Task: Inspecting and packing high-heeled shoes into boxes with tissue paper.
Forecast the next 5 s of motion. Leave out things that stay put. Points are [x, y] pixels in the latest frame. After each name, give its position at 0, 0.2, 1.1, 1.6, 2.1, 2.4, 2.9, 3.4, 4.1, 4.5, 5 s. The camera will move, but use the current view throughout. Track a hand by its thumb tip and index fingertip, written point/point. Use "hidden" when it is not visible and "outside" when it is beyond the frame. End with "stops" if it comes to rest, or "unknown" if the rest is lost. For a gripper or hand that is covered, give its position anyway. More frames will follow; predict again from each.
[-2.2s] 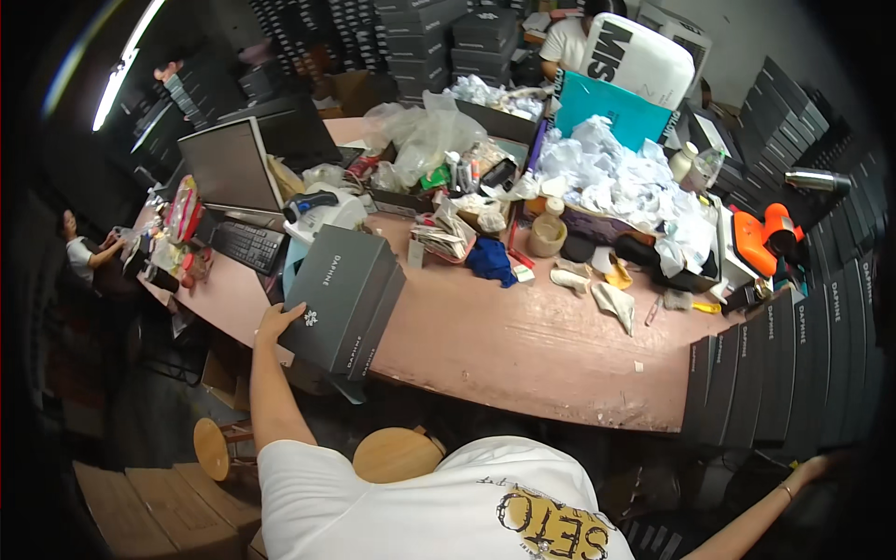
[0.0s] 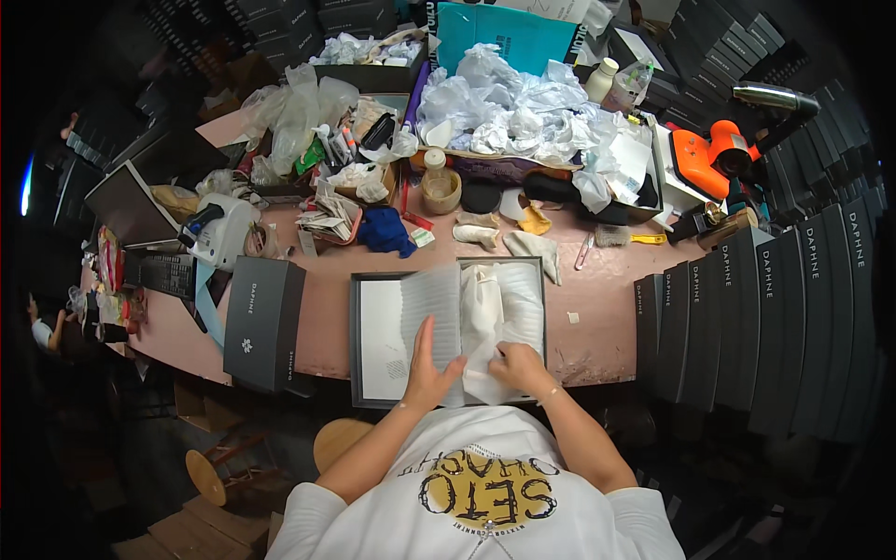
cream high-heeled shoe with bow: hidden [472, 330] [517, 290] [530, 285] [491, 351] [432, 345] [444, 356] [446, 358] [438, 364] [465, 356] [471, 374]
ribbed white foam sheet: [434, 319] [426, 317] [426, 317] [499, 315] [504, 304] stops
white tissue wrap: [483, 322] [478, 324] [441, 343] [509, 359] [503, 377] stops
left hand: [463, 367]/[432, 324] [470, 354]/[467, 336] [374, 343]/[391, 332] [500, 365]/[502, 339] [494, 349]/[493, 304] [444, 316]/[466, 307] [452, 344]/[471, 325] [442, 337]/[473, 338] [448, 343]/[479, 326] [457, 339]/[477, 329] [436, 346]/[477, 341]
right hand: [488, 363]/[495, 358] [474, 359]/[480, 353] [539, 325]/[562, 305] [554, 334]/[588, 313] [528, 343]/[529, 306] [497, 342]/[497, 310] [503, 352]/[500, 341] [483, 326]/[480, 315] [491, 371]/[490, 367] [496, 349]/[494, 334] [470, 363]/[461, 341]

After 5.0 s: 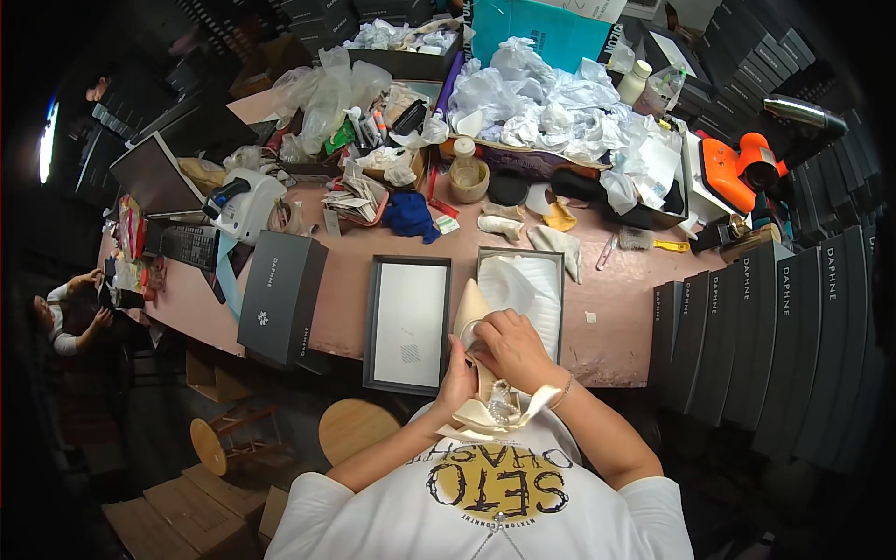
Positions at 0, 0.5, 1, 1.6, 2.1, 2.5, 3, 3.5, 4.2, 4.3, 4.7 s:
cream high-heeled shoe with bow: [483, 364] [490, 362] [469, 353] [473, 359] [460, 356] [441, 347] [448, 351] [429, 349] [453, 348] [460, 350] [467, 355]
white toe insert: hidden hidden [463, 326] [479, 328] [496, 329] [498, 304] [502, 300] [502, 300] [456, 332] [461, 332] [468, 329]
left hand: [451, 332]/[492, 332] [451, 336]/[476, 335] [436, 317]/[472, 319] [452, 330]/[475, 330] [436, 326]/[472, 330] [427, 319]/[469, 329] [399, 318]/[443, 317] [399, 292]/[436, 295] [416, 311]/[451, 306] [422, 312]/[457, 307] [443, 320]/[468, 318]
right hand: [483, 352]/[477, 330] [478, 363]/[481, 330] [504, 325]/[500, 312] [472, 346]/[472, 335] [509, 341]/[516, 337] [493, 326]/[493, 323] [412, 336]/[429, 332] [476, 328]/[471, 318] [477, 356]/[470, 336] [474, 358]/[469, 340] [463, 347]/[473, 345]

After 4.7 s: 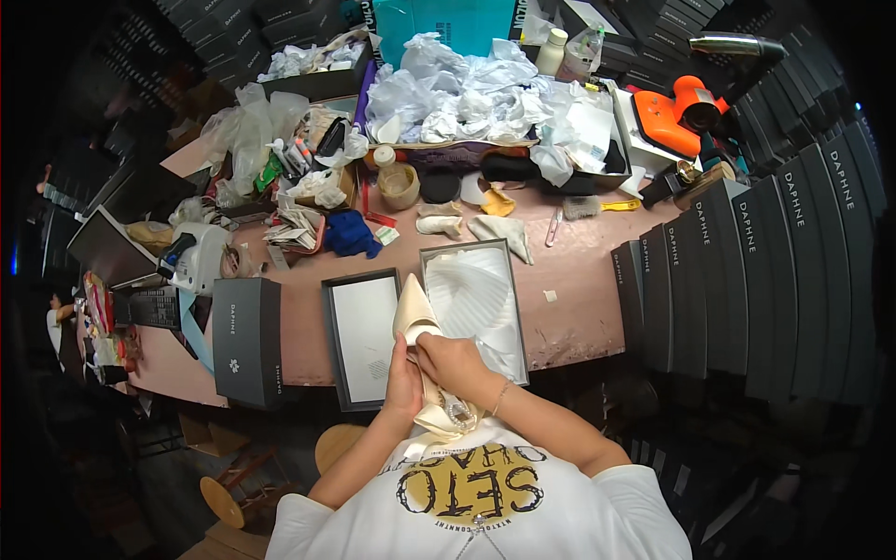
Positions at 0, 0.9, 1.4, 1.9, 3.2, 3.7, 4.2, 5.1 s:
cream high-heeled shoe with bow: [427, 361] [434, 374] [411, 364] [417, 357] [343, 323] [340, 330] [369, 327] [358, 332]
ribbed white foam sheet: [473, 297] [473, 297] [473, 297] [470, 295] [460, 297] [460, 297] [460, 297] [395, 311]
left hand: [394, 332]/[421, 324] [413, 342]/[425, 330] [400, 336]/[432, 342] [408, 333]/[437, 338] [362, 292]/[402, 287] [366, 301]/[396, 288] [354, 323]/[355, 320] [367, 328]/[368, 321]
right hand: [421, 354]/[430, 350] [422, 324]/[409, 302] [467, 351]/[470, 339] [458, 333]/[465, 329] [437, 350]/[423, 303] [392, 391]/[372, 355] [481, 363]/[482, 343] [500, 358]/[499, 329]

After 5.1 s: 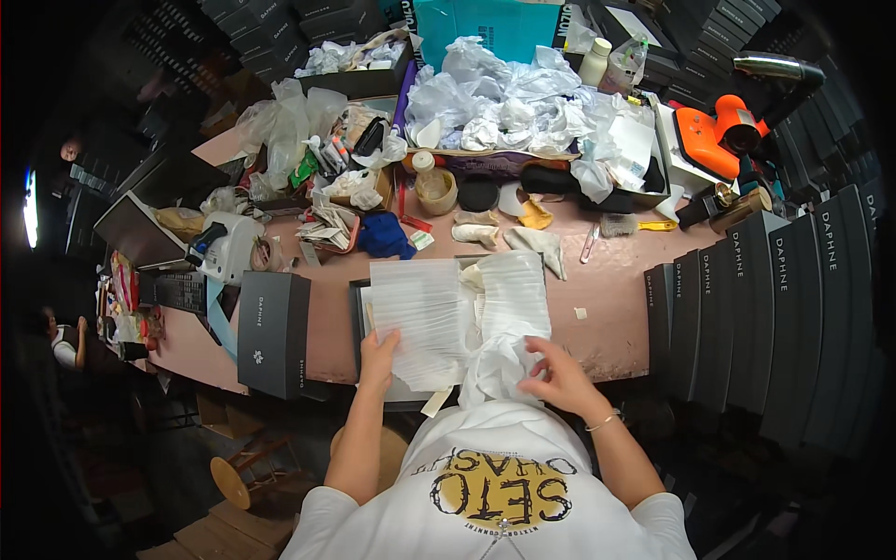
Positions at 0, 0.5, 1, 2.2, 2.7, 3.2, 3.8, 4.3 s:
open shoebox base: [504, 328] [504, 328] [504, 328] [504, 328] [548, 315] [511, 323] stops
cream high-heeled shoe with bow: hidden hidden hidden hidden hidden hidden [563, 290] [460, 324]
ribbed white foam sheet: [427, 319] [466, 323] [420, 316] [420, 316] [469, 334] [472, 312] stops
white tissue wrap: [498, 367] [489, 366] [499, 332] [520, 324] [541, 334] [521, 327] [559, 316] [463, 329]
left hand: [396, 331]/[398, 324] [487, 386]/[472, 350] [433, 322]/[439, 325] [477, 322]/[459, 303] [504, 308]/[493, 276] [512, 351]/[504, 314] [525, 356]/[522, 335] [430, 299]/[470, 294]
right hand: [527, 374]/[529, 345] [501, 371]/[498, 359] [591, 340]/[589, 346] [494, 349]/[495, 318] [594, 345]/[603, 301] [553, 324]/[571, 291] [575, 273]/[571, 257] [493, 362]/[496, 337]

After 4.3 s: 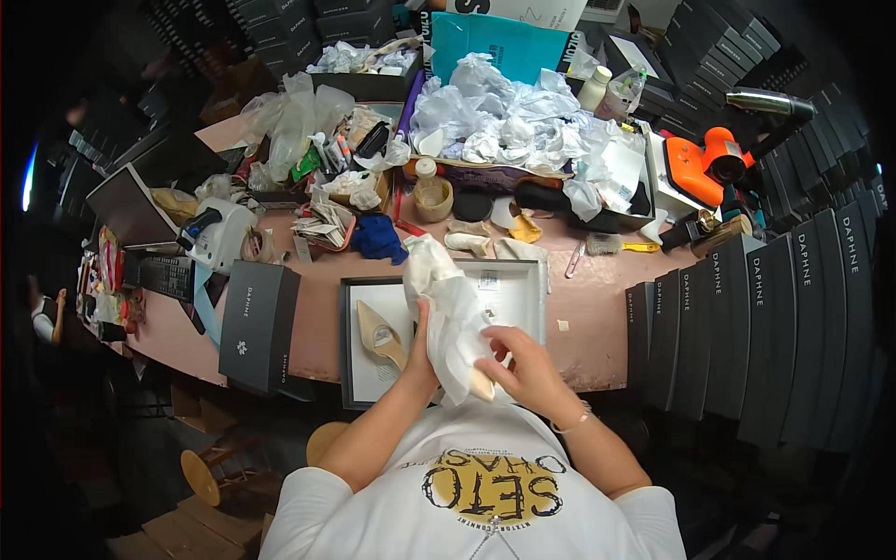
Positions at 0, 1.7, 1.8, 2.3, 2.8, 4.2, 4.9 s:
cream high-heeled shoe with bow: [452, 325] [470, 374] [468, 359] [475, 361] [471, 347] [452, 364] [436, 346]
white tissue wrap: [456, 329] [501, 311] stops
left hand: [424, 300]/[462, 298] [484, 352]/[498, 353] [468, 347]/[479, 342] [445, 335]/[458, 327] [448, 327]/[451, 317] [414, 345]/[451, 342] [398, 330]/[433, 319]
right hand: [483, 362]/[487, 338] [542, 360]/[529, 339] [520, 348]/[516, 324] [467, 352]/[476, 329] [458, 346]/[471, 321] [446, 354]/[448, 348] [412, 340]/[408, 330]

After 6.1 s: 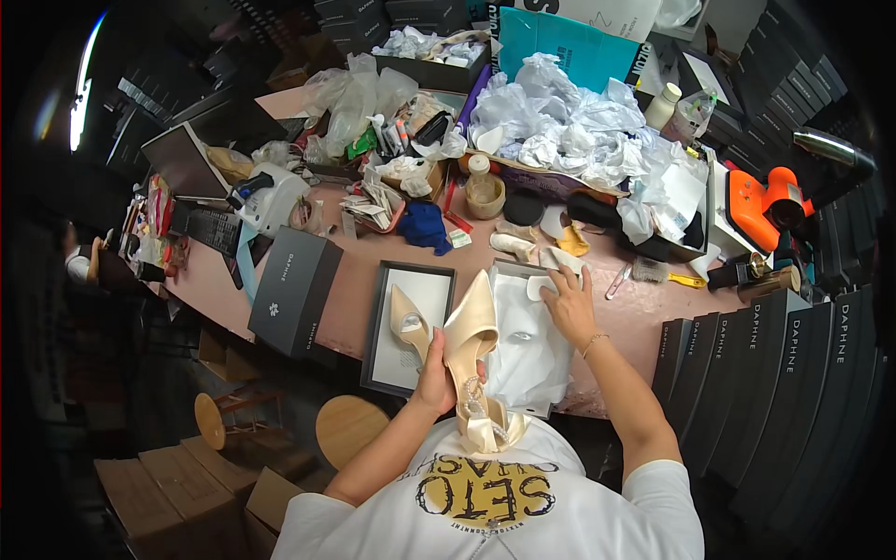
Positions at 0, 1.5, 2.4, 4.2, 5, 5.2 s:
cream high-heeled shoe with bow: [472, 361] [467, 366] [452, 351] [471, 445] [461, 493] [490, 499]
white toe insert: [539, 288] [463, 343] hidden hidden hidden hidden
left hand: [430, 327]/[480, 332] [458, 351]/[471, 354] [451, 329]/[467, 349] [472, 453]/[493, 438] [457, 495]/[479, 490] [478, 497]/[489, 494]
right hand: [550, 301]/[549, 292] [504, 355]/[503, 316] [464, 326]/[478, 281] [458, 457]/[459, 444] [487, 530]/[482, 509] [508, 537]/[499, 505]

